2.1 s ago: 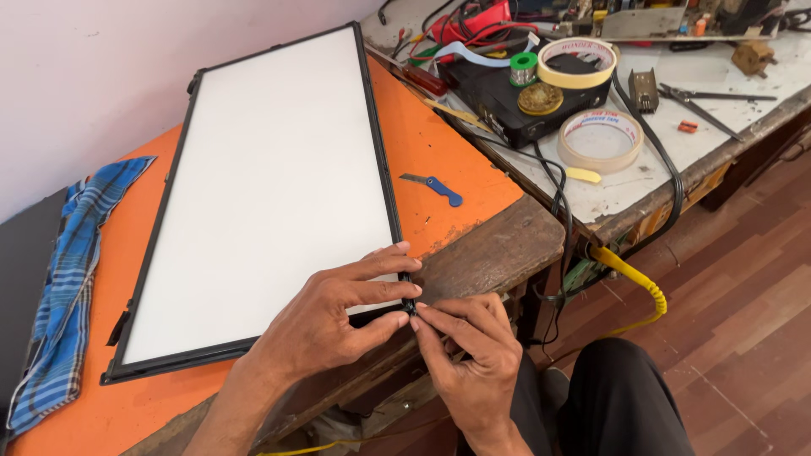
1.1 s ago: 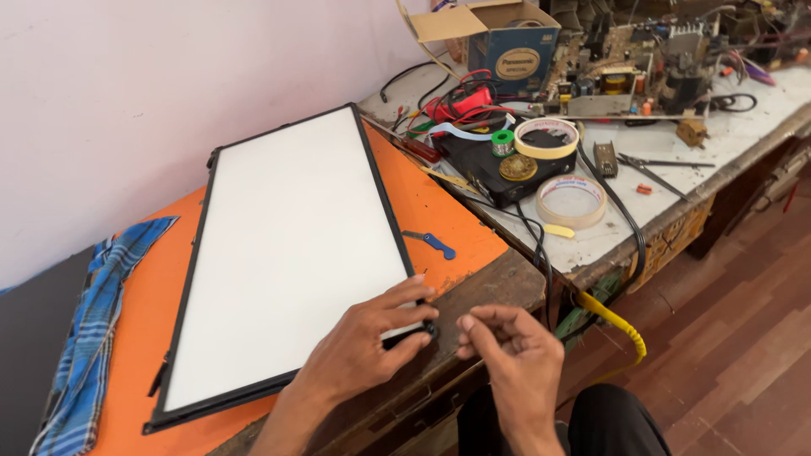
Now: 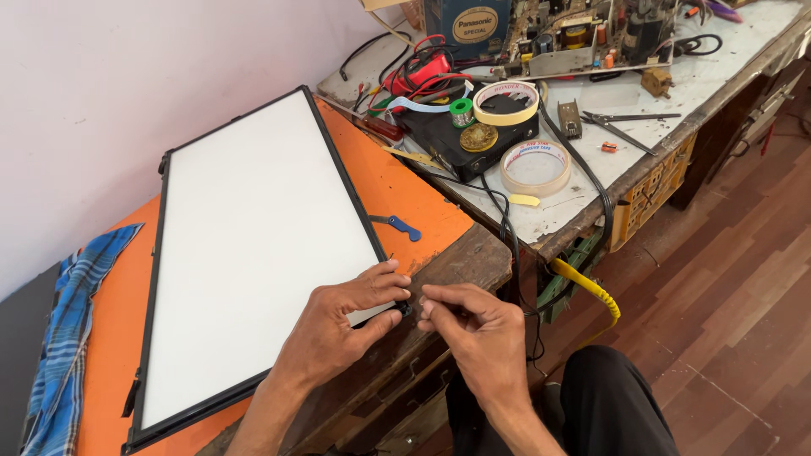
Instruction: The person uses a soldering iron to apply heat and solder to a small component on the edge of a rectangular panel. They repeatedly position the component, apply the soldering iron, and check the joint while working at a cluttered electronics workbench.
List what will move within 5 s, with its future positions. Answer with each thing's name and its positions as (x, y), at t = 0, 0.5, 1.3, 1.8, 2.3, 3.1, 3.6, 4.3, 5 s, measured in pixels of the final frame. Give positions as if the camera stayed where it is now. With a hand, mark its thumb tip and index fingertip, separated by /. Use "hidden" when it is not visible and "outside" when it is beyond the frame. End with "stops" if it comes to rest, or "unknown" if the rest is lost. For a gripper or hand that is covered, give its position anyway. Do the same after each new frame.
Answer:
tiny bent metal wire piece: (419, 296) (418, 302) (414, 303) (407, 309) (408, 311) (428, 312) (436, 314) (426, 314) (425, 313)
left hand: (397, 321)/(407, 294) (399, 321)/(406, 296) (398, 321)/(407, 299) (397, 324)/(407, 300) (402, 325)/(409, 301) (399, 327)/(409, 300) (427, 332)/(432, 270) (421, 323)/(421, 304) (420, 321)/(422, 306)
right hand: (428, 305)/(424, 287) (426, 309)/(421, 292) (421, 313)/(417, 293) (413, 319)/(411, 300) (413, 323)/(412, 305) (436, 319)/(436, 299) (446, 317)/(449, 288) (431, 313)/(443, 273) (432, 311)/(442, 274)

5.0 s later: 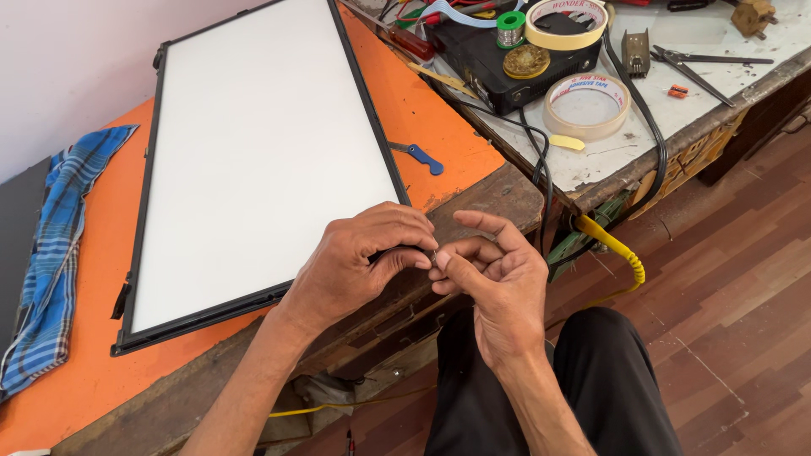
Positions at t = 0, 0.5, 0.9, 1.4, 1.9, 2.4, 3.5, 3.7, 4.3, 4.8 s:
left hand: (429, 263)/(433, 248) (431, 266)/(432, 253) (429, 266)/(432, 253) (424, 262)/(427, 256) (420, 261)/(427, 248) (415, 258)/(423, 247) (410, 257)/(421, 245) (413, 260)/(422, 248) (415, 262)/(422, 250) (393, 269)/(404, 219)
right hand: (443, 254)/(457, 217) (441, 257)/(463, 211) (441, 257)/(469, 209) (440, 257)/(472, 208) (446, 256)/(448, 233) (430, 262)/(429, 249) (428, 263)/(427, 249) (427, 262)/(426, 248) (430, 265)/(428, 254) (431, 259)/(426, 262)

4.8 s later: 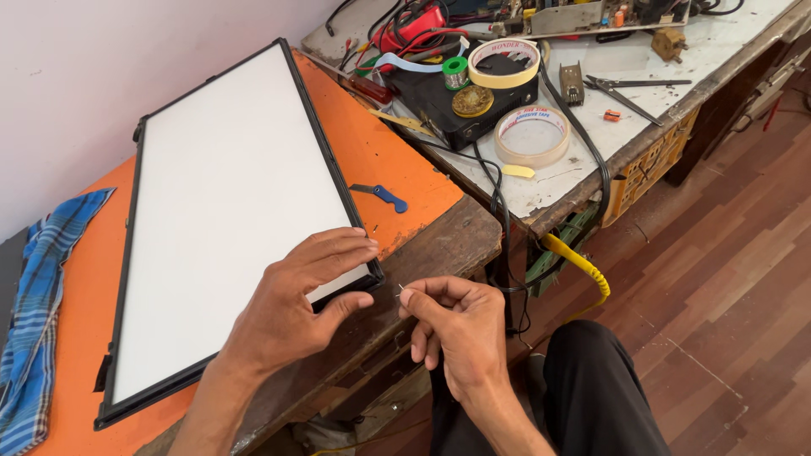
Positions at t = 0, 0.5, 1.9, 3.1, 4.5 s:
left hand: (371, 305)/(377, 256) (378, 295)/(391, 277) (397, 287)/(404, 271) (397, 290)/(408, 274) (393, 289)/(397, 279)
right hand: (408, 291)/(404, 295) (413, 285)/(409, 293) (422, 279)/(419, 284) (418, 277)/(416, 282) (401, 287)/(400, 282)

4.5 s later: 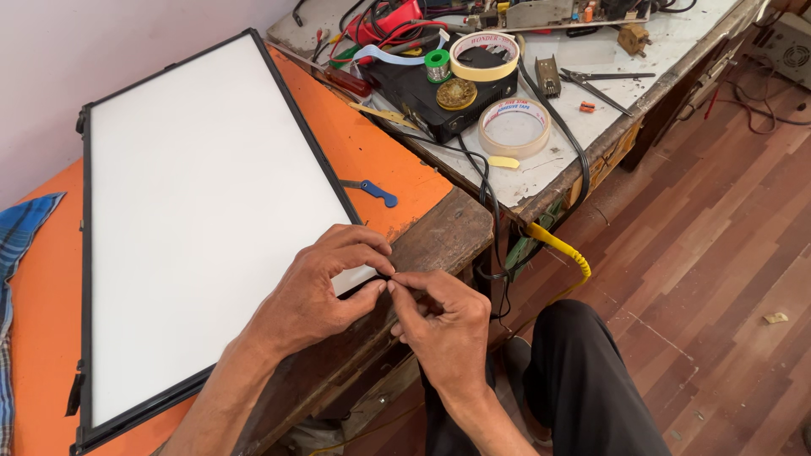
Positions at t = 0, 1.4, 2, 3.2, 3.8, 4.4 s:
yellow soldering iron: (537, 232) (541, 231) (721, 278) (600, 97) (604, 265) (456, 251)
right hand: (391, 287)/(390, 282) (546, 233)/(555, 220) (805, 294)/(765, 289) (638, 79)/(627, 83) (641, 260)/(629, 265) (401, 293)/(444, 276)

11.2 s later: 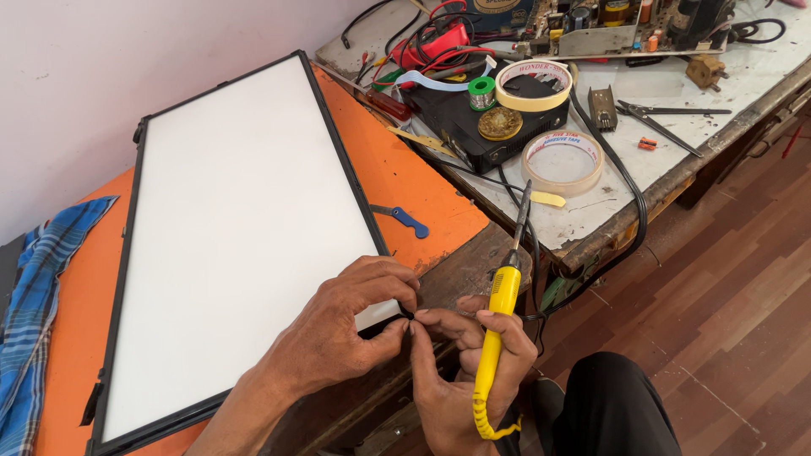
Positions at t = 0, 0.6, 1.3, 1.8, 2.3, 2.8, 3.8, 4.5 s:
yellow soldering iron: (504, 291) (504, 294) (501, 293) (498, 305) (508, 303) (500, 300) (514, 305) (608, 378)
right hand: (414, 328)/(482, 311) (414, 331)/(485, 313) (414, 328)/(481, 313) (411, 329)/(469, 326) (417, 332)/(488, 324) (414, 331)/(480, 322) (440, 332)/(501, 326) (662, 369)/(622, 368)

